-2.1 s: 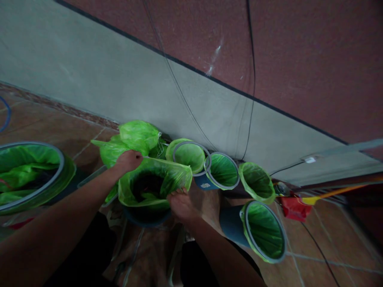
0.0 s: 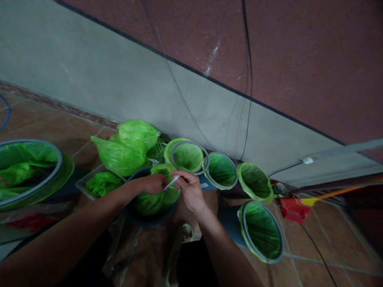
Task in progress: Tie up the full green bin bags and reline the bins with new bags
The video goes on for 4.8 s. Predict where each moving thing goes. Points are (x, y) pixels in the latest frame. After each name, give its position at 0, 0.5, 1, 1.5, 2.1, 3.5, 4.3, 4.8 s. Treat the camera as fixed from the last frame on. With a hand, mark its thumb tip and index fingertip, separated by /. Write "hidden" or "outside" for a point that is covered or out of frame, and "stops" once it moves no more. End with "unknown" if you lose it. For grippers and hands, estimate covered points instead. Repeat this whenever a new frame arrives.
right hand: (174, 178)/(172, 176) (188, 169)/(184, 171) (157, 181)/(156, 191) (195, 160)/(193, 162) (189, 161)/(189, 157) (170, 181)/(168, 180) (178, 168)/(178, 176) (180, 164)/(173, 173)

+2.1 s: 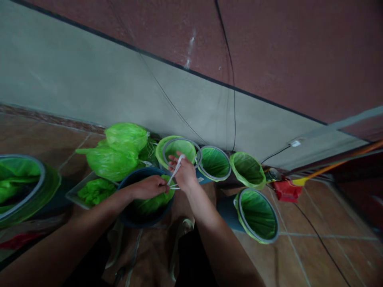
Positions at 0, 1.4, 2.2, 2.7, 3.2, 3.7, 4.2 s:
green bin bag with white drawstring: (153, 201) (148, 198) (147, 194) (147, 195) stops
left hand: (169, 190)/(165, 197) (160, 176)/(161, 179) (159, 165)/(156, 175) (165, 177)/(163, 184) (161, 170)/(159, 179) (160, 173)/(158, 176) (156, 176)/(161, 178)
right hand: (178, 158)/(178, 154) (161, 180)/(160, 180) (166, 165)/(168, 174) (167, 162)/(162, 172) (160, 181)/(159, 183) (159, 179)/(160, 186) (164, 175)/(158, 174)

